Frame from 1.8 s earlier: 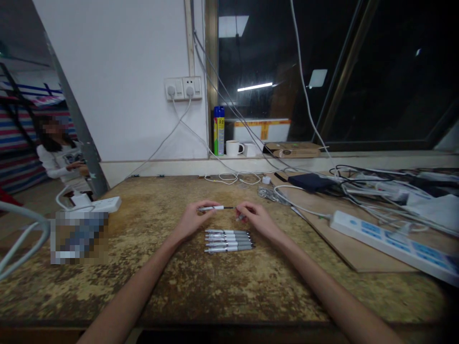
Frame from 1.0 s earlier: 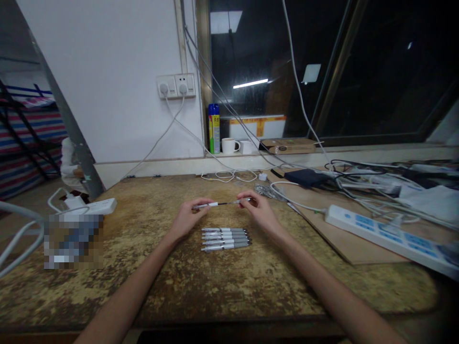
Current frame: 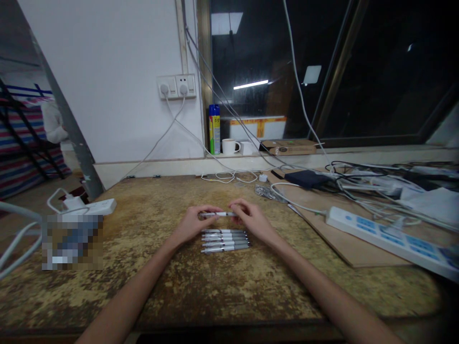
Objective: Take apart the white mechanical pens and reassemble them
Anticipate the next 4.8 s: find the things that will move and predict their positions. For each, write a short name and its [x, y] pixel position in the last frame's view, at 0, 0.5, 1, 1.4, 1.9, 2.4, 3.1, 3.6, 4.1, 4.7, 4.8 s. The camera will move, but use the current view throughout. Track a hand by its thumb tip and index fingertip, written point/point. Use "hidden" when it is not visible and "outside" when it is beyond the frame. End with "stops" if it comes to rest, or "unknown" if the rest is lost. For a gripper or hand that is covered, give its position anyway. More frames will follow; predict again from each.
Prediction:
white and grey click pen: [218, 214] [219, 212] [219, 214] [219, 213] [219, 214] [213, 212] [230, 197] [233, 203] stops
left hand: [219, 217]/[222, 212] [218, 215]/[220, 212] [219, 217]/[221, 213] [219, 215]/[222, 213] [220, 216]/[220, 213] [215, 209]/[218, 205] [203, 202]/[211, 203] stops
right hand: [231, 208]/[229, 209] [230, 211]/[226, 208] [231, 209]/[225, 210] [230, 211]/[225, 210] [230, 209]/[225, 212] [222, 209]/[219, 205] [232, 183]/[230, 183] [243, 178]/[240, 187] [243, 181]/[241, 187] stops

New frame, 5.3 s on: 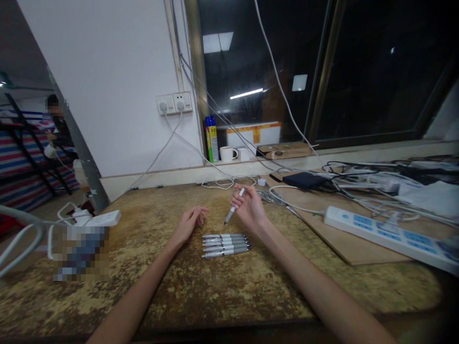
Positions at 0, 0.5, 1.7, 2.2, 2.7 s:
white and grey click pen: [235, 206] [235, 205] [229, 208] [219, 218] [221, 232]
left hand: [202, 208]/[209, 212] [203, 208]/[210, 212] [205, 208]/[211, 208] [209, 215]/[210, 219] [209, 233]/[211, 231]
right hand: [243, 185]/[239, 188] [245, 183]/[240, 187] [224, 200]/[223, 198] [224, 213]/[225, 221] [235, 227]/[234, 232]

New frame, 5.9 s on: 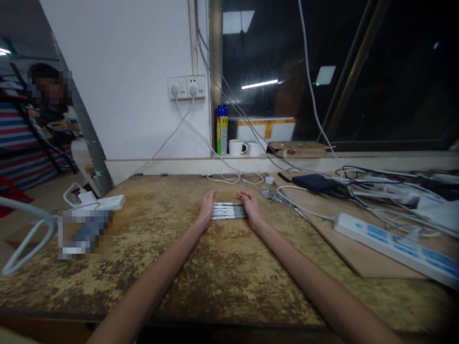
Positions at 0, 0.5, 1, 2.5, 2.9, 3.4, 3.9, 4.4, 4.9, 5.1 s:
left hand: [214, 193]/[219, 191] [208, 196]/[212, 194] [203, 209]/[207, 212] [205, 211]/[210, 215] [215, 219]/[214, 217] [217, 223]/[216, 219] [228, 209]/[229, 207] [226, 213]/[229, 212] stops
right hand: [244, 197]/[240, 192] [247, 196]/[241, 194] [255, 209]/[250, 209] [254, 212]/[248, 213] [251, 214]/[246, 215] [246, 219]/[244, 218] [240, 212]/[239, 207] [246, 217]/[235, 215] [235, 217]/[232, 213] [237, 214]/[235, 215]

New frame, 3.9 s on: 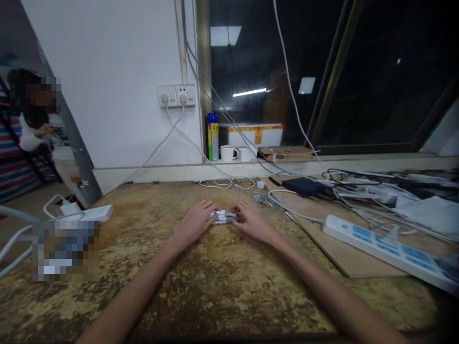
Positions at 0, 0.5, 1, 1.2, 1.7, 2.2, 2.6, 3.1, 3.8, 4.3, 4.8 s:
white and grey click pen: [222, 223] [223, 223] [221, 223] [220, 223] [220, 221] [220, 221] [220, 221] [220, 222] [211, 215] [211, 219] [205, 213]
grey pen grip tip: hidden hidden hidden hidden hidden hidden hidden [235, 219] [243, 210] [240, 216] [243, 215]
left hand: [219, 217]/[221, 215] [217, 221]/[221, 220] [216, 221]/[219, 221] [216, 222]/[220, 221] [216, 223]/[220, 223] [216, 224]/[219, 225] [215, 223]/[216, 230] [215, 223]/[220, 223] [210, 217]/[220, 214] [212, 220]/[223, 216] [208, 215]/[213, 209]
right hand: [231, 220]/[231, 215] [238, 225]/[227, 222] [227, 225]/[224, 221] [228, 222]/[226, 223] [225, 225]/[224, 221] [226, 222]/[225, 224] [226, 221]/[224, 220] [229, 223]/[229, 218] [239, 210]/[237, 208] [232, 216]/[231, 223] [239, 206]/[237, 215]

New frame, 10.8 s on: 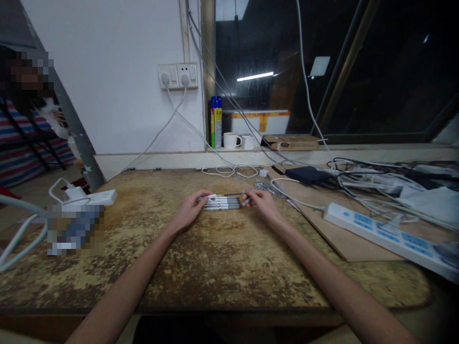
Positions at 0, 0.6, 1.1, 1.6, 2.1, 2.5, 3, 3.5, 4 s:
white and grey click pen: [206, 198] [206, 198] [209, 202] [211, 202] [210, 202] [207, 200] [209, 200] [218, 201] [220, 204]
grey pen grip tip: [246, 201] [245, 200] [239, 202] [236, 204] [238, 202] [244, 193] [240, 194] [235, 199] [234, 202]
left hand: [209, 198]/[215, 197] [210, 198]/[216, 196] [215, 203]/[219, 199] [216, 204]/[220, 200] [216, 204]/[219, 200] [212, 200]/[216, 197] [214, 201]/[217, 198] [217, 203]/[222, 200] [220, 206]/[223, 202]
right hand: [246, 191]/[242, 201] [245, 190]/[242, 199] [234, 198]/[231, 200] [233, 198]/[230, 207] [240, 191]/[232, 203] [243, 192]/[239, 191] [240, 194]/[236, 193] [232, 200]/[228, 199] [231, 200]/[229, 199]

